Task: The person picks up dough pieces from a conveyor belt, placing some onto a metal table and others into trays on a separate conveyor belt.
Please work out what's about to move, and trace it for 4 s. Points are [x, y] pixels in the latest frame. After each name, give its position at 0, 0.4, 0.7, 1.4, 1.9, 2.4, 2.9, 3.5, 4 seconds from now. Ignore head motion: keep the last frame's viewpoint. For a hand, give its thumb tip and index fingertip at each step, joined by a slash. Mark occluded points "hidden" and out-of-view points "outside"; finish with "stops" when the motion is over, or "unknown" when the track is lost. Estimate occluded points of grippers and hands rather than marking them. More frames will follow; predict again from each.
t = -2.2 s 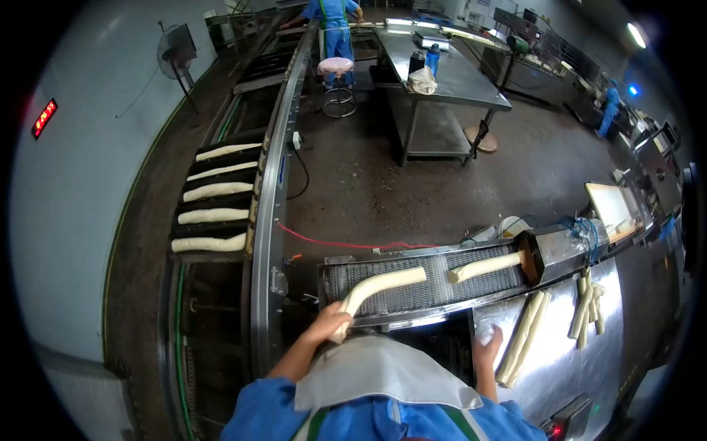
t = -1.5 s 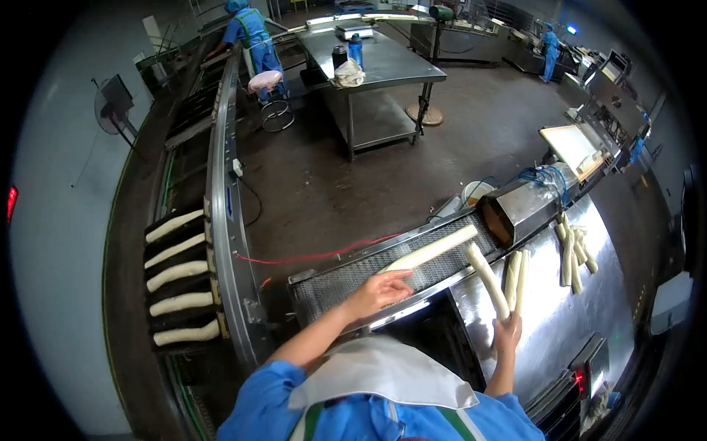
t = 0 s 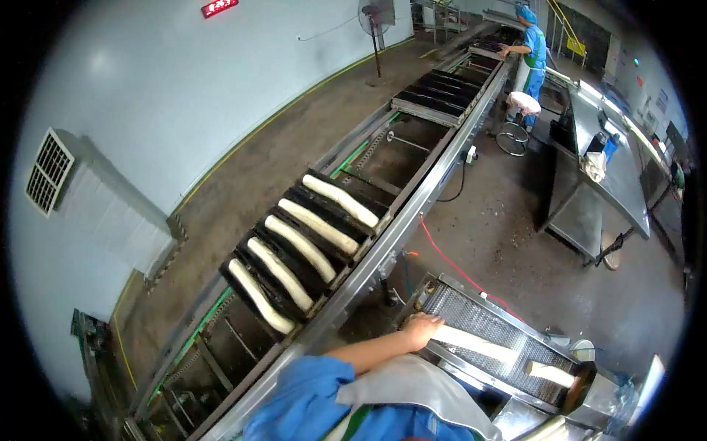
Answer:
bunch of dough logs: [547, 430] [547, 430] [547, 430] [547, 430] [547, 430] [547, 430] [543, 428] [540, 233] [373, 140]
dough log: [470, 342] [459, 324] [448, 302] [439, 101] [330, 175] stops
dough log: [550, 374] [550, 374] [550, 374] [550, 374] [505, 327] [491, 317] [434, 134] [348, 160] [348, 160]
left hand: [429, 329]/[442, 316] [425, 316]/[427, 300] [424, 314]/[426, 309] [449, 98]/[451, 101] [485, 328]/[500, 306] [468, 306]/[464, 311] [432, 135]/[437, 136] [355, 230]/[359, 226] [316, 252]/[320, 250]
right hand: [503, 431]/[530, 435] outside outside outside [501, 440]/outside outside [503, 437]/[520, 439] [577, 253]/[563, 244] [449, 188]/[448, 169]

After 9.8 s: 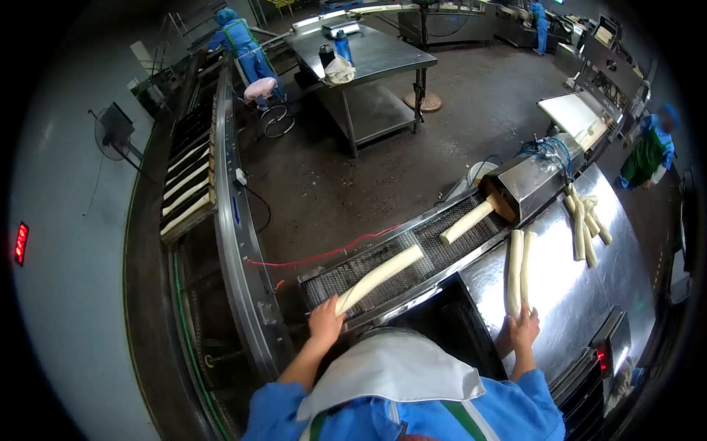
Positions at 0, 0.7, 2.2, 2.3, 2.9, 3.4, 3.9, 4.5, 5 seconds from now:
dough log: [528, 271] [528, 271] [528, 271] [528, 271] [528, 271] [521, 261] [460, 234] [191, 166] [199, 193]
dough log: [515, 273] [515, 273] [515, 273] [515, 273] [515, 273] [515, 268] [461, 238] [177, 186] [194, 212]
dough log: [379, 278] [398, 302] [510, 276] [510, 276] [510, 276] [507, 277] [465, 249] [176, 210] [189, 231]
dough log: [467, 222] [467, 222] [393, 271] [386, 274] [346, 286] [204, 217] [180, 254] stops
dough log: hidden hidden [454, 231] [454, 231] [454, 231] [454, 231] [454, 231] [454, 231] [372, 234]
left hand: [343, 313]/[336, 294] [394, 317]/[400, 311] [361, 305]/[359, 282] [355, 308]/[352, 285] [327, 308]/[338, 308] [193, 198]/[197, 195] [214, 268]/[217, 261] [208, 343]/[210, 339] [198, 308]/[199, 306]
right hand: [510, 318]/[525, 299] [433, 309]/[444, 280] [514, 319]/[530, 291] [513, 321]/[526, 293] [504, 325]/[516, 293] [495, 317]/[509, 299] [464, 226]/[460, 210] [185, 157]/[178, 148] [311, 256]/[303, 244]

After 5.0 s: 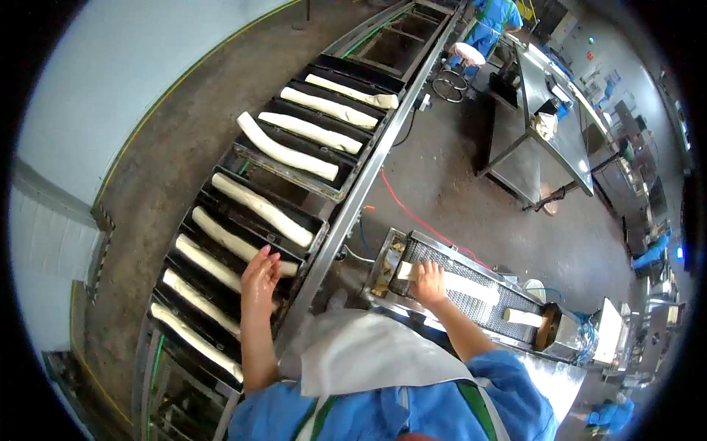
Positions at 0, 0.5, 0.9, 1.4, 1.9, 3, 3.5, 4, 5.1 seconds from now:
dough log: [284, 154] [284, 154] [286, 150] [293, 162] [288, 132] hidden hidden hidden hidden
dough log: [451, 282] [484, 130] [356, 81] [356, 81] [356, 81] [356, 81] [356, 81] hidden hidden
dough log: [524, 318] [524, 318] [524, 318] [511, 235] [536, 217] [551, 329] stops
dough log: hidden hidden hidden [548, 278] [548, 278] [536, 248] [523, 241] [531, 257] [538, 334]
left hand: [267, 258]/[265, 245] [281, 220]/[280, 210] [299, 163]/[287, 157] [290, 150]/[277, 155] [356, 85]/[338, 81] [308, 135]/[292, 123] [314, 148]/[311, 149] [327, 138]/[314, 126] [333, 155]/[331, 144]
right hand: [413, 281]/[416, 263] [504, 102]/[502, 97] [499, 100]/[496, 91] [479, 242]/[483, 225] [549, 222]/[552, 223] [515, 236]/[525, 226] [500, 221]/[502, 217] [555, 266]/[559, 268] [533, 335]/[544, 343]

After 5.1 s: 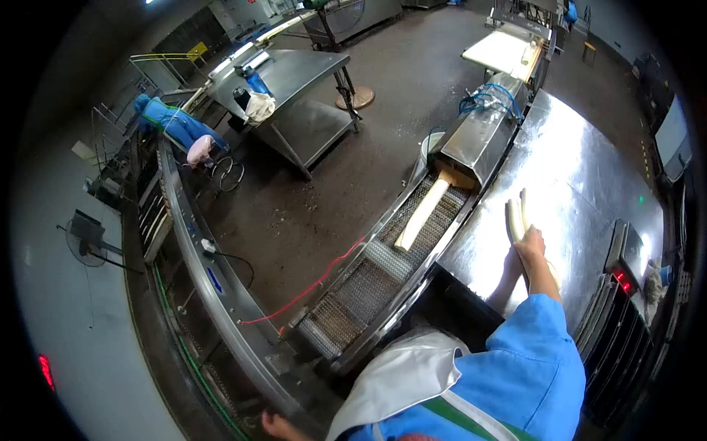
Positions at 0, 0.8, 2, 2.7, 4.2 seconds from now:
dough log: [517, 226] [537, 223] [511, 231] stops
dough log: [422, 215] [422, 215] [369, 283] [343, 328] [499, 242]
dough log: hidden hidden [432, 203] [432, 203] [377, 261]
left hand: [271, 412]/[261, 409] [286, 373]/[277, 364] [354, 329]/[341, 310] [335, 360]/[322, 352] [354, 301]/[340, 283]
right hand: [517, 244]/[531, 226] [535, 217]/[536, 206] [506, 275]/[519, 244] [517, 294]/[524, 272] [517, 284]/[522, 264]

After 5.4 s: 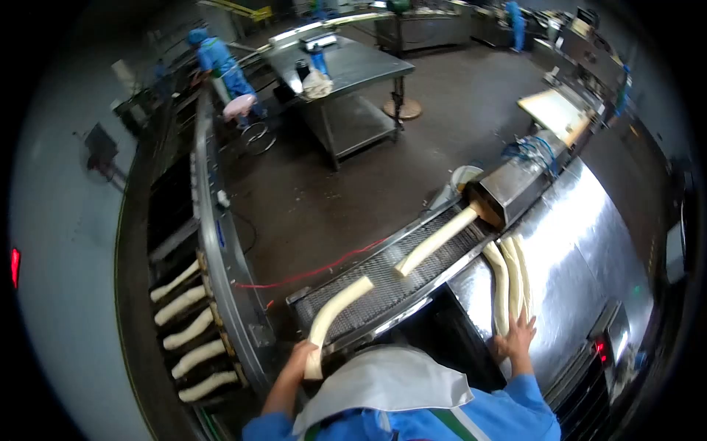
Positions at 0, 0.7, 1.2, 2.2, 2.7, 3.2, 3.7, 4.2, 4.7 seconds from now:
dough log: [526, 278] [526, 278] [526, 278] [506, 256] [311, 216] [170, 239] [170, 239] [180, 255] [192, 286]
dough log: [515, 282] [515, 282] [515, 282] [501, 263] [316, 225] [161, 260] [161, 260] [161, 260] hidden
dough log: [500, 287] [500, 287] [500, 287] [485, 267] [297, 239] [179, 277] [179, 283] [180, 309] hidden
dough log: [330, 313] [404, 230] [373, 249] [213, 231] [155, 289] [155, 289] [155, 289] [155, 289] hidden
dough log: [436, 240] [419, 238] [391, 254] [189, 246] [178, 312] [184, 322] [184, 328] [184, 328] hidden
dough log: hidden hidden [464, 224] [464, 224] [464, 224] [464, 224] [359, 241] [424, 235] [486, 268]
left hand: [316, 342]/[318, 336] [384, 272]/[380, 246] [348, 286]/[343, 271] [201, 240]/[201, 234] [186, 294]/[190, 305] [198, 309]/[193, 322] [201, 267]/[195, 267] [199, 251]/[192, 255] [207, 270]/[210, 273]
right hand: [499, 337]/[512, 310] [498, 328]/[519, 300] [500, 327]/[517, 298] [471, 300]/[482, 286] [303, 202]/[313, 198] [210, 219]/[205, 212] [329, 267]/[321, 257] [450, 232]/[450, 226] [493, 295]/[490, 293]

